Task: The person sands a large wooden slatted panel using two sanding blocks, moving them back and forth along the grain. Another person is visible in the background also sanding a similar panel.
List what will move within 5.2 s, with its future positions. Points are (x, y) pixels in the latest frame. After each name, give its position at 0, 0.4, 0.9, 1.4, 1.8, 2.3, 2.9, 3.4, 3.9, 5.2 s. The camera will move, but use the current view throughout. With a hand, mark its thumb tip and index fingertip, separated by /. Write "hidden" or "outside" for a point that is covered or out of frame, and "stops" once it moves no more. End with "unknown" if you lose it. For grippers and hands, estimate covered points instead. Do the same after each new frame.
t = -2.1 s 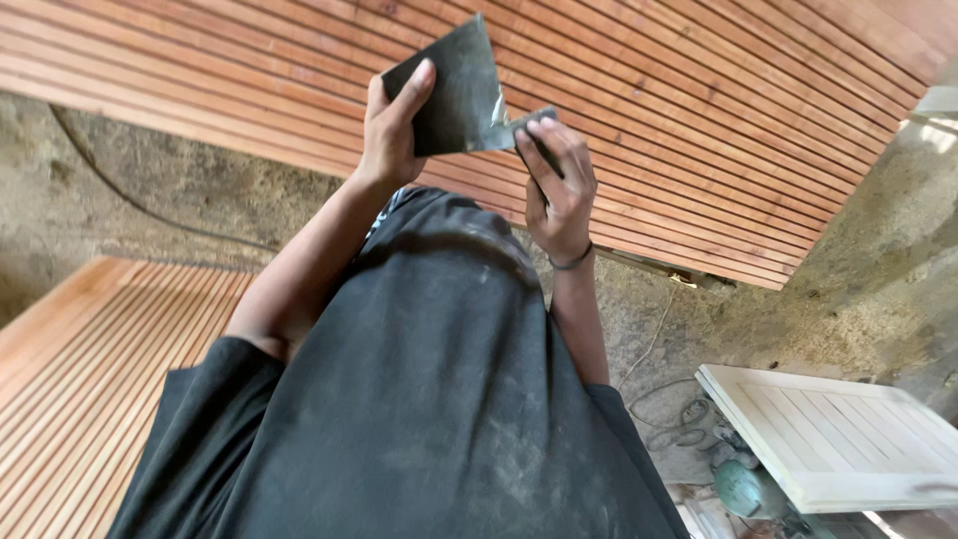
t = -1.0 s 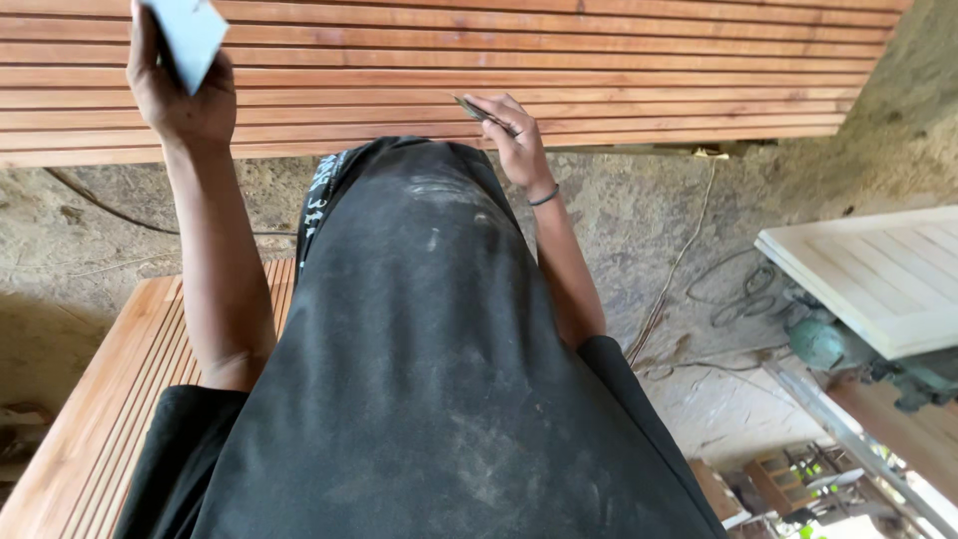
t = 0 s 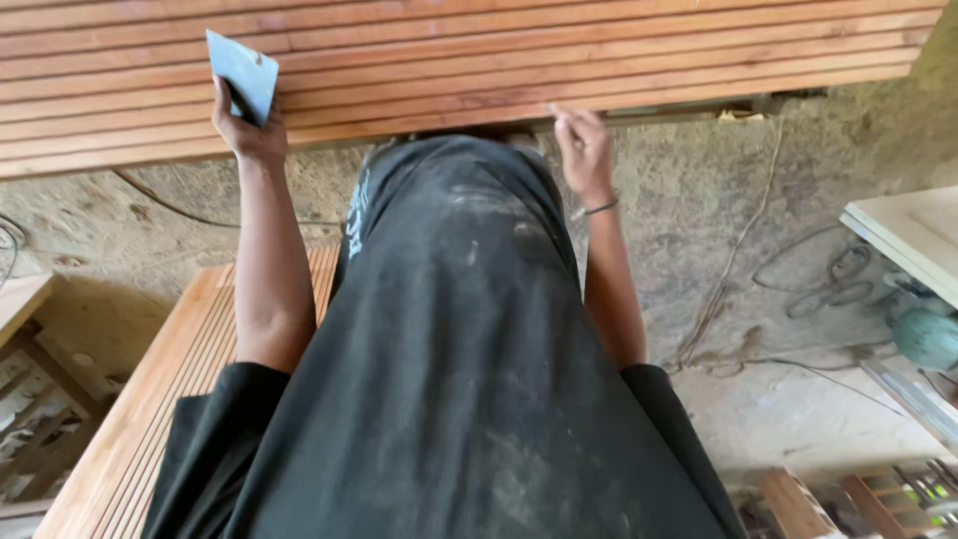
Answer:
wide metal scraper blade: (244, 75) (277, 99) (290, 106) (291, 108) (290, 117) (290, 110) (285, 110) (287, 115) (339, 98) (504, 42)
narrow metal scraper blade: (569, 126) (511, 122) (496, 124) (503, 125) (511, 125) (523, 126) (540, 117) (456, 139) (550, 135) (565, 112)
left hand: (208, 75)/(226, 54) (237, 99)/(253, 83) (252, 99)/(269, 85) (256, 100)/(275, 90) (254, 105)/(273, 91) (252, 109)/(273, 99) (253, 109)/(275, 96) (250, 105)/(268, 90) (305, 87)/(321, 81) (458, 19)/(475, 16)
right hand: (559, 118)/(552, 103) (488, 138)/(489, 115) (475, 138)/(472, 116) (479, 140)/(480, 120) (488, 136)/(489, 115) (501, 148)/(502, 126) (534, 117)/(540, 103) (450, 132)/(453, 126) (561, 132)/(556, 122) (569, 149)/(563, 93)

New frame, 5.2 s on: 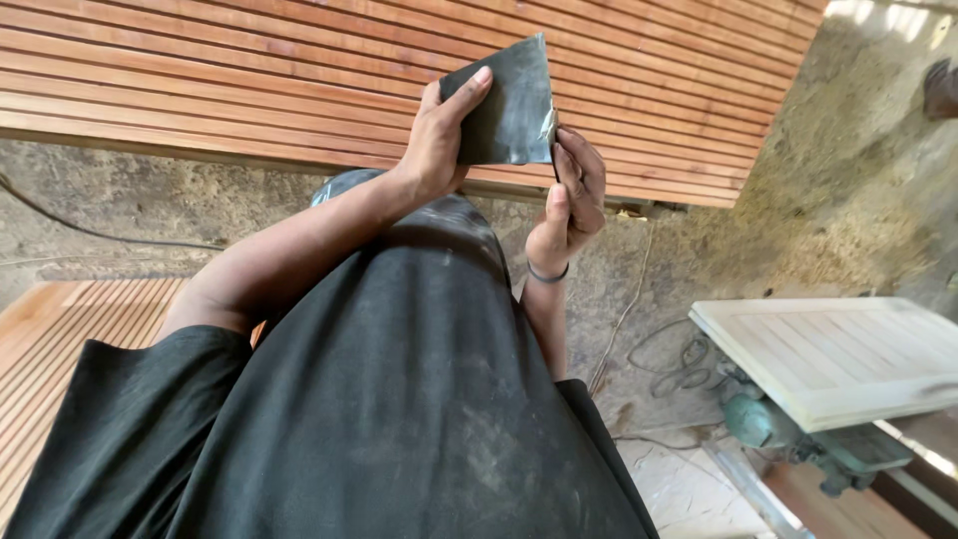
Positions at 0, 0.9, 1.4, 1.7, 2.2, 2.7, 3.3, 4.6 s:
wide metal scraper blade: (506, 105) (518, 63) (530, 66) (490, 20) (550, 75) (513, 31) (511, 30) (329, 112)
narrow metal scraper blade: (557, 159) (597, 118) (567, 120) (599, 132) (625, 150) (609, 111) (591, 99) (549, 157)
left hand: (479, 78)/(483, 81) (516, 39)/(518, 42) (534, 49)/(533, 46) outside/(450, 23) (518, 54)/(507, 52) (471, 8)/(480, 4) (502, 17)/(501, 24) (308, 99)/(330, 89)
right hand: (558, 185)/(556, 146) (568, 142)/(568, 109) (542, 147)/(540, 116) (597, 151)/(585, 119) (624, 199)/(616, 159) (590, 139)/(590, 109) (552, 129)/(550, 99) (552, 155)/(550, 138)

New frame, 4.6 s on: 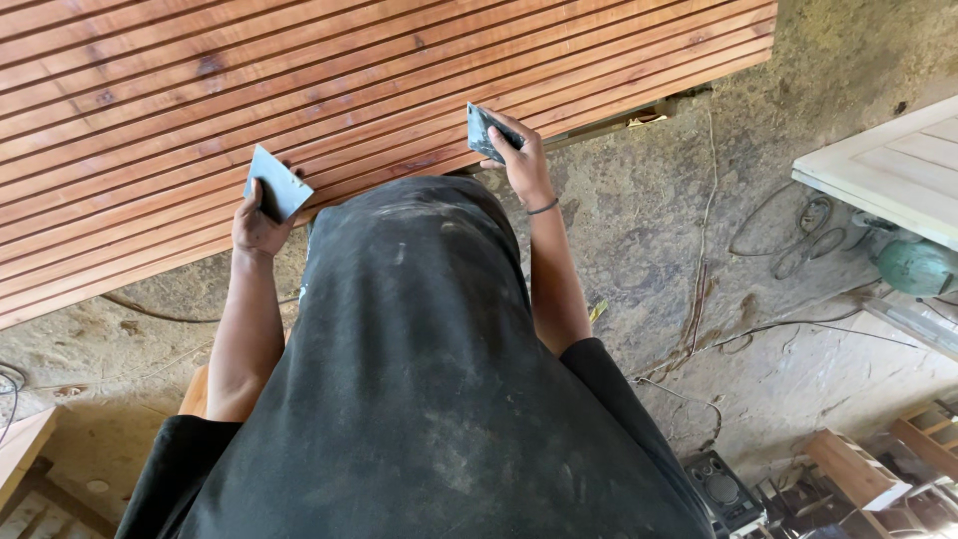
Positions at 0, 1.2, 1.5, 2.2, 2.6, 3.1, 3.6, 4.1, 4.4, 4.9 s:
wide metal scraper blade: (277, 184) (299, 266) (356, 287) (336, 191) (338, 194) (341, 191) (346, 195) (342, 187) (340, 184) (340, 180)
narrow metal scraper blade: (489, 133) (521, 75) (637, 41) (600, 54) (597, 51) (594, 53) (603, 53) (586, 55) (568, 56) (579, 43)
left hand: (252, 185)/(270, 162) (286, 275)/(279, 248) (341, 289)/(339, 266) (316, 200)/(316, 170) (317, 200)/(320, 171) (322, 200)/(324, 171) (322, 198)/(322, 170) (319, 194)/(324, 167) (316, 186)/(326, 161) (310, 180)/(318, 154)
right hand: (490, 131)/(483, 112) (523, 67)/(511, 58) (637, 45)/(623, 28) (594, 74)/(580, 47) (590, 79)/(577, 43) (588, 86)/(576, 48) (599, 72)/(581, 58) (588, 61)/(581, 41) (567, 68)/(564, 44) (577, 51)/(573, 30)

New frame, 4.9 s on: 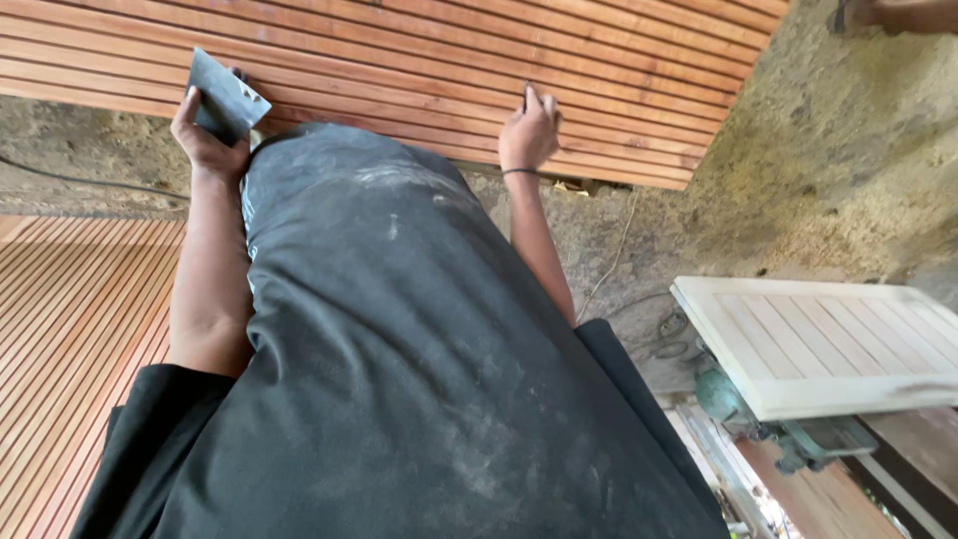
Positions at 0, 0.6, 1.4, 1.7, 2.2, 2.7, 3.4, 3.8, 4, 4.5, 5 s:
wide metal scraper blade: (226, 97) (228, 96) (229, 107) (230, 109) (234, 110) (237, 113) (239, 106) (204, 183) (213, 210) (120, 211) outside
narrow metal scraper blade: (528, 99) (550, 91) (544, 105) (548, 106) (521, 97) (545, 93) (554, 88) (560, 86) (519, 74) (355, 102) outside
left hand: (184, 80)/(210, 56) (187, 79)/(208, 59) (194, 99)/(211, 87) (192, 98)/(212, 84) (204, 94)/(225, 81) (198, 95)/(216, 84) (203, 86)/(217, 72) (170, 175)/(193, 146) (176, 206)/(177, 177) (93, 221)/(105, 199) outside
right hand: (524, 105)/(528, 83) (538, 96)/(532, 67) (527, 132)/(520, 97) (545, 123)/(529, 104) (516, 116)/(519, 84) (543, 113)/(532, 73) (541, 107)/(528, 81) (555, 99)/(552, 66) (509, 72)/(509, 38) (356, 97)/(329, 73) outside

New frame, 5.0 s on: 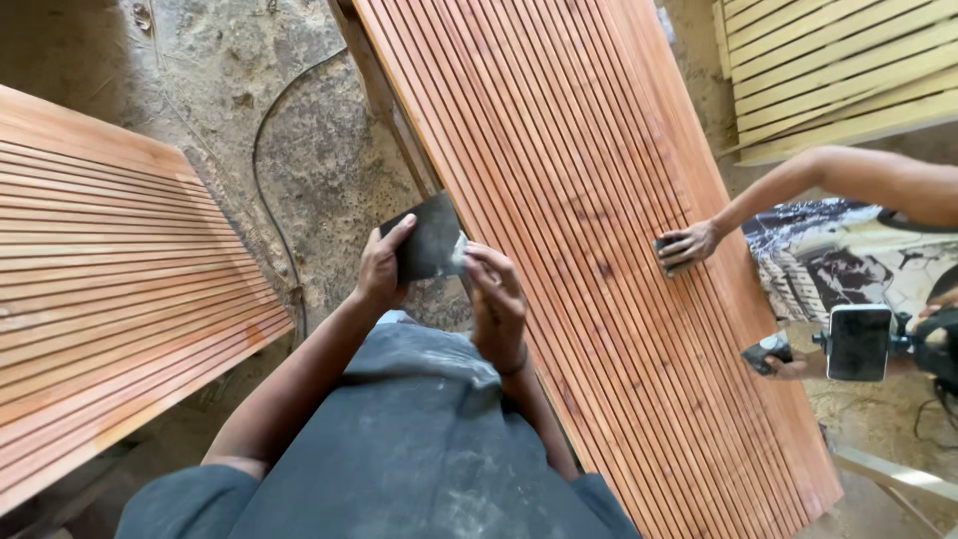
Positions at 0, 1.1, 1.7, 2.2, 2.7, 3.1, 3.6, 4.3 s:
wide metal scraper blade: (427, 240) outside outside outside outside outside outside outside
narrow metal scraper blade: (465, 265) outside outside outside outside outside outside outside
left hand: (405, 220)/(408, 219) outside outside outside outside outside outside outside
right hand: (483, 280)/(465, 257) outside outside outside outside outside outside outside

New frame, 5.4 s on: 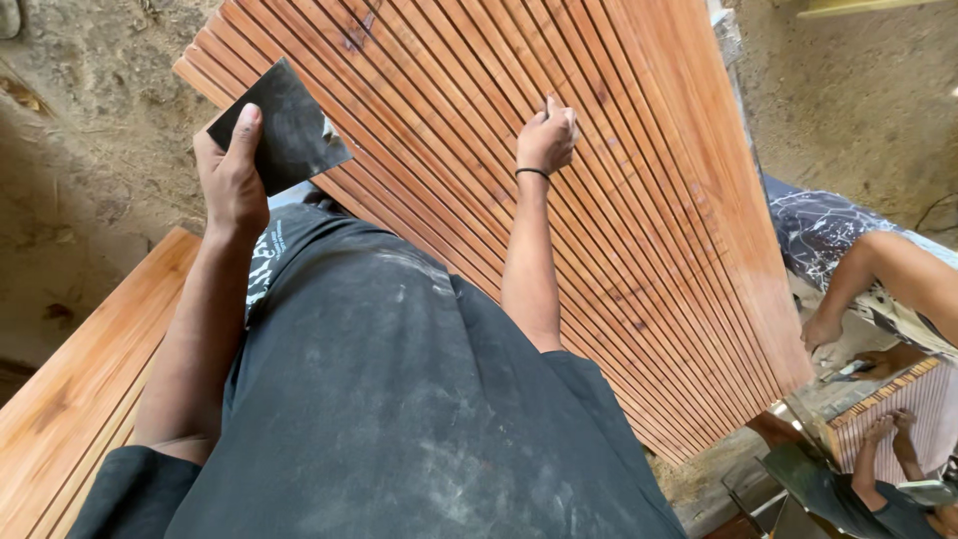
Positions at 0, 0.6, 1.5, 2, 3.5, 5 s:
wide metal scraper blade: (281, 130) (297, 115) (284, 105) (329, 120) (168, 214) (134, 341)
narrow metal scraper blade: (548, 111) (560, 86) (563, 72) (424, 153) (445, 157) (280, 335)
left hand: (248, 111)/(266, 112) (265, 89)/(284, 104) (248, 83)/(270, 79) (289, 96)/(320, 87) (100, 210)/(142, 178) (90, 350)/(152, 338)
right hand: (543, 117)/(548, 104) (559, 90)/(559, 68) (566, 81)/(566, 58) (431, 165)/(412, 120) (463, 147)/(447, 125) (295, 340)/(234, 349)

